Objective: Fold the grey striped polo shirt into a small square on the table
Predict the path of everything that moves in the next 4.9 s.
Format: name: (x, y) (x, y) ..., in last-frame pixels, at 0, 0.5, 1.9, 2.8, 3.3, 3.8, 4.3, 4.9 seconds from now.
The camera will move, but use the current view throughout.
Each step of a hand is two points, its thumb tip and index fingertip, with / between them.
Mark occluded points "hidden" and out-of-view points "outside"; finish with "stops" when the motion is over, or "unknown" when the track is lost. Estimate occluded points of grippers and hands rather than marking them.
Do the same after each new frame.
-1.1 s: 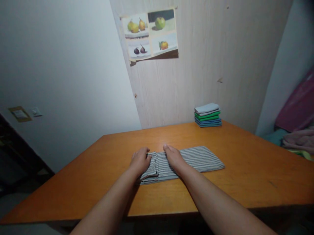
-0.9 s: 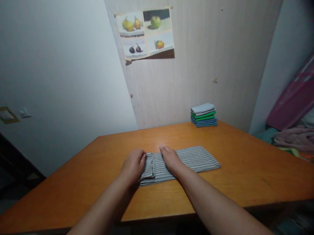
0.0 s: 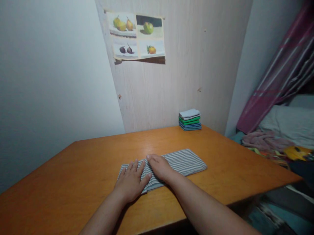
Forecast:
grey striped polo shirt: (163, 169) (160, 170) (151, 172) (151, 173) (152, 173) (148, 173) (127, 175) (127, 181)
right hand: (147, 156)/(146, 165) (176, 142)/(176, 145) (161, 165)/(161, 163) (151, 169)/(156, 160) (175, 157)/(181, 165) (174, 165)/(178, 166) (134, 172)/(136, 169) (134, 173)/(133, 169)

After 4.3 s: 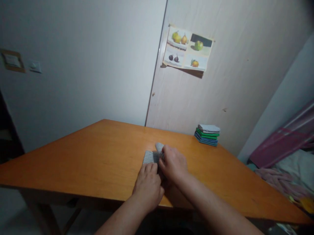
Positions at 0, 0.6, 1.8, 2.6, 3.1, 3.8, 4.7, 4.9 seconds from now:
grey striped polo shirt: (155, 158) (153, 163) (158, 162) (158, 163) (157, 162) (164, 165) (162, 163) (162, 163)
left hand: (163, 185)/(163, 171) (153, 184)/(151, 170) (156, 162)/(156, 162) (144, 175)/(150, 172) (148, 176)/(150, 170) (171, 197)/(176, 182) (150, 182)/(154, 180) (146, 177)/(152, 176)
right hand: (163, 157)/(164, 155) (160, 159)/(159, 155) (161, 171)/(165, 158) (171, 178)/(165, 165) (169, 172)/(167, 168) (184, 161)/(179, 156) (160, 171)/(159, 170) (159, 178)/(156, 172)

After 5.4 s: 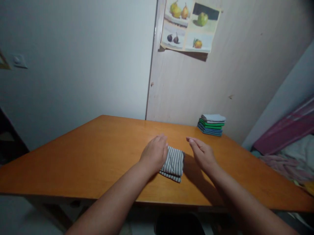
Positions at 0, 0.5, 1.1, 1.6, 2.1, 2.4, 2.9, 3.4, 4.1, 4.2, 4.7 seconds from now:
left hand: (167, 146)/(168, 139) (170, 159)/(166, 147) (170, 161)/(165, 146) (170, 167)/(165, 147) (172, 170)/(165, 147) (171, 169)/(165, 148) (171, 172)/(165, 148) (171, 173)/(166, 148) (172, 169)/(166, 148) (168, 160)/(162, 146) (149, 149)/(150, 148)
right hand: (189, 142)/(184, 140) (175, 157)/(173, 149) (182, 161)/(180, 153) (179, 155)/(179, 155) (186, 155)/(185, 155) (182, 161)/(183, 161) (177, 157)/(177, 156) (170, 156)/(170, 144) (171, 161)/(173, 150) (173, 159)/(175, 150) (195, 160)/(187, 159)

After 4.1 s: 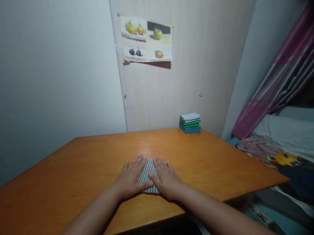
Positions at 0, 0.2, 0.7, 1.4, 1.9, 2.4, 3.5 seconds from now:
grey striped polo shirt: (150, 175) (149, 175) (146, 174) (147, 174) (147, 175) (156, 182) (158, 181)
left hand: (152, 183)/(146, 160) (147, 174)/(142, 159) (125, 168)/(128, 165) (151, 193)/(152, 171) (139, 182)/(137, 179) (134, 166)/(136, 168) (160, 165)/(153, 166)
right hand: (149, 175)/(153, 161) (151, 171)/(155, 160) (170, 168)/(166, 168) (170, 180)/(170, 179) (158, 181)/(153, 172) (161, 161)/(158, 156) (181, 166)/(181, 160)

